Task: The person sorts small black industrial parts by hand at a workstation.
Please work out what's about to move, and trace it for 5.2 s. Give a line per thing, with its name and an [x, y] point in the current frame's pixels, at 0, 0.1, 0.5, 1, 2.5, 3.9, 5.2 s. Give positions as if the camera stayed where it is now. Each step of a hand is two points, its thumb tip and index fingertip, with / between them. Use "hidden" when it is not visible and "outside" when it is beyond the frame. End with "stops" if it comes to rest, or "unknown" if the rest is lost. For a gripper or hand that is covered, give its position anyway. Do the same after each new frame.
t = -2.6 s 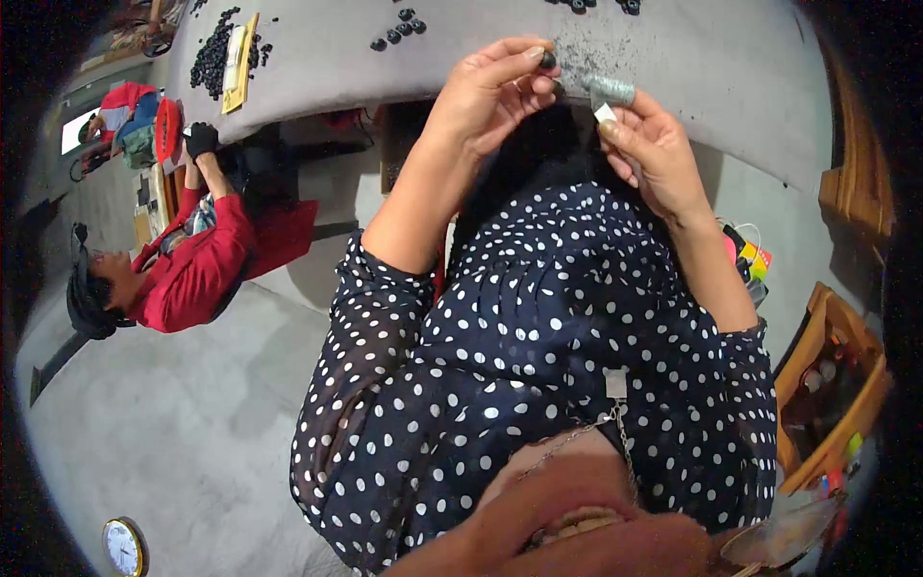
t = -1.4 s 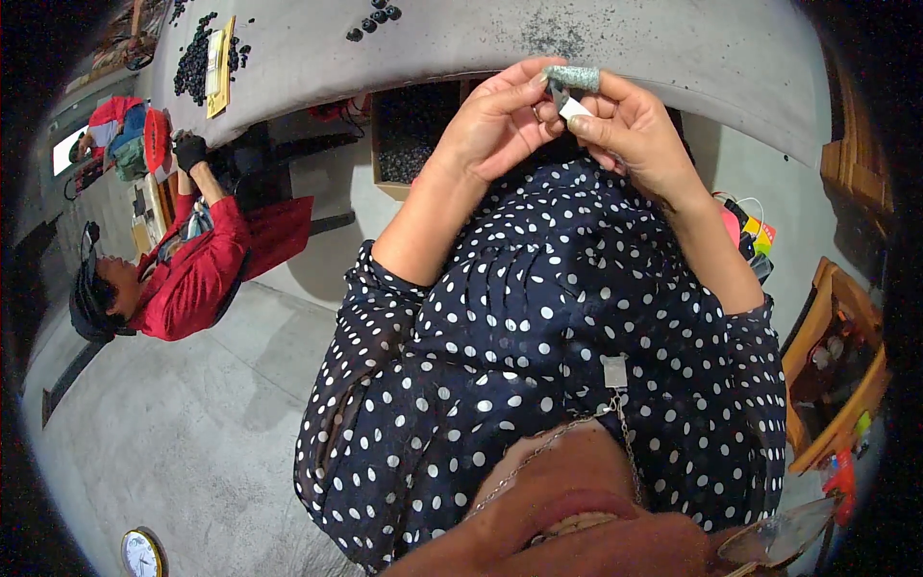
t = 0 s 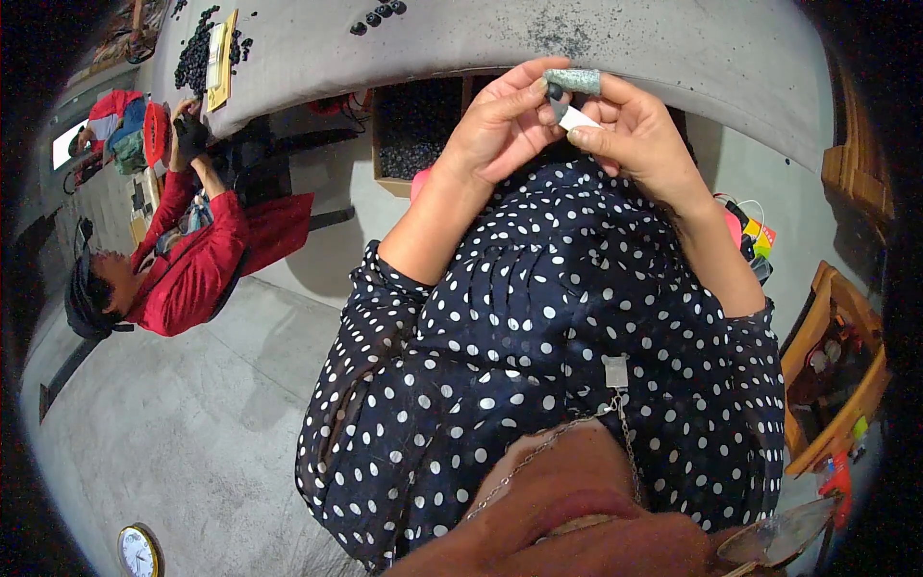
left hand: [540, 83]/[565, 65] [536, 81]/[562, 64] [521, 78]/[565, 61] [537, 76]/[563, 63] [540, 90]/[552, 77] stops

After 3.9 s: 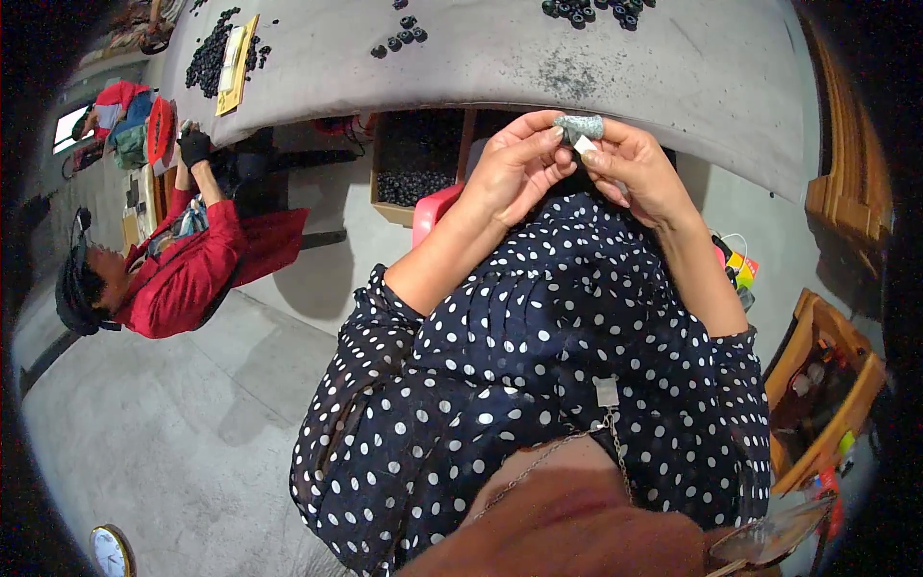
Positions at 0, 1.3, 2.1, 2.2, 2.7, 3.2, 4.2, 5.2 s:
left hand: [551, 130]/[561, 119] [548, 127]/[558, 116] [545, 128]/[554, 115] [546, 127]/[555, 114] [545, 129]/[555, 114] [525, 117]/[531, 98] outside [532, 101]/[544, 82]
right hand: [585, 152]/[566, 134] [585, 158]/[564, 128] [584, 157]/[563, 128] [585, 156]/[564, 127] [583, 159]/[563, 132] [582, 152]/[567, 131] [583, 146]/[568, 130] [590, 136]/[575, 113]

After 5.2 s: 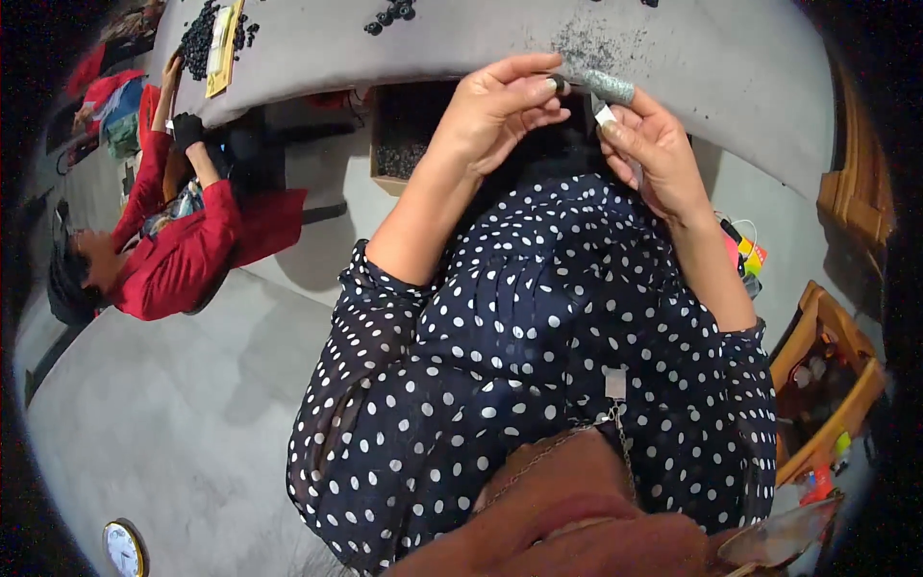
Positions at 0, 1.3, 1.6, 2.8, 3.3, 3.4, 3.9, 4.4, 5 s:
small white-handled trimming knife: [604, 117] [589, 156] [586, 150] [589, 156] [593, 143] [593, 148] [593, 157] [602, 132] [597, 130]
small black ring-shaped part: [558, 85] [565, 138] [565, 144] [567, 138] [573, 139] [571, 135] [574, 145] [543, 74] [433, 17]
left hand: [545, 83]/[557, 62] [552, 127]/[576, 109] [551, 131]/[578, 114] [552, 131]/[582, 104] [559, 132]/[586, 107] [557, 128]/[585, 103] [557, 134]/[584, 108] [535, 79]/[543, 58] outside
right hand: [606, 122]/[590, 97] [594, 165]/[570, 136] [589, 156]/[568, 136] [594, 164]/[569, 134] [595, 154]/[574, 133] [596, 154]/[574, 128] [597, 165]/[574, 140] [604, 141]/[587, 123] [598, 139]/[581, 120]

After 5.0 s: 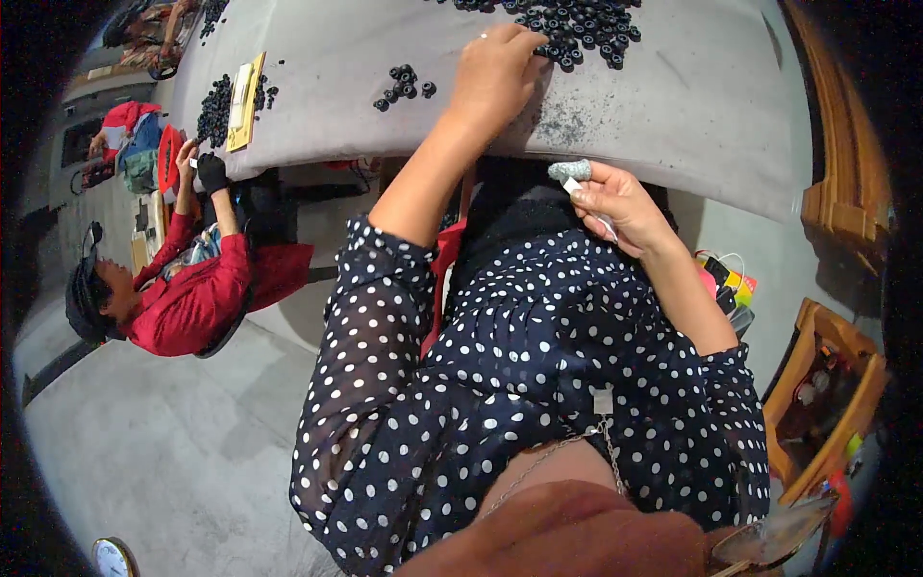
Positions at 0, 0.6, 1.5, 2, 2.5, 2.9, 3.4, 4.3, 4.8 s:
small white-handled trimming knife: [573, 186] [571, 183] [563, 210] [566, 203] [563, 207] [563, 207] [566, 201] [562, 209] [568, 202]
small black ring-shaped part: hidden [527, 69] [541, 187] [542, 181] [543, 185] [544, 190] stops
left hand: [535, 61]/[538, 43] [531, 81]/[536, 61] [529, 185]/[548, 159] [528, 173]/[549, 160] [525, 178]/[551, 158] [530, 179]/[552, 162] [529, 187]/[561, 164] [524, 187]/[554, 161] [533, 185]/[564, 156]
right hand: [573, 195]/[559, 179] [571, 190]/[560, 179] [568, 221]/[546, 180] [568, 212]/[549, 177] [566, 215]/[544, 178] [566, 214]/[545, 182] [569, 212]/[548, 185] [566, 217]/[543, 188] [569, 209]/[550, 184]

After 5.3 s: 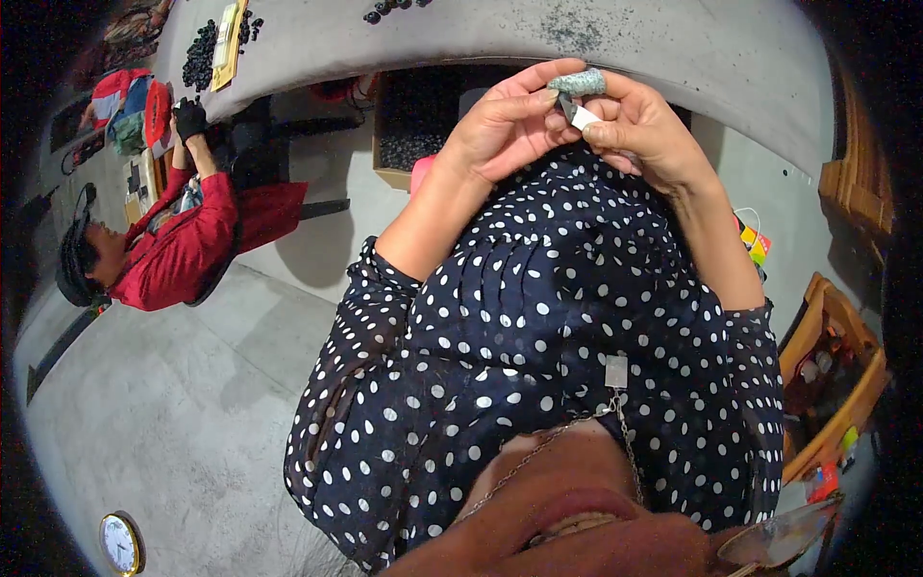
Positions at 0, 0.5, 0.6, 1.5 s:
small white-handled trimming knife: [584, 120] [584, 109] [585, 108] [589, 94]
left hand: [546, 92]/[579, 67] [548, 86]/[579, 63] [539, 83]/[564, 60] outside
right hand: [586, 125]/[564, 96] [590, 114]/[565, 90] [589, 114]/[564, 88] [591, 100]/[571, 84]

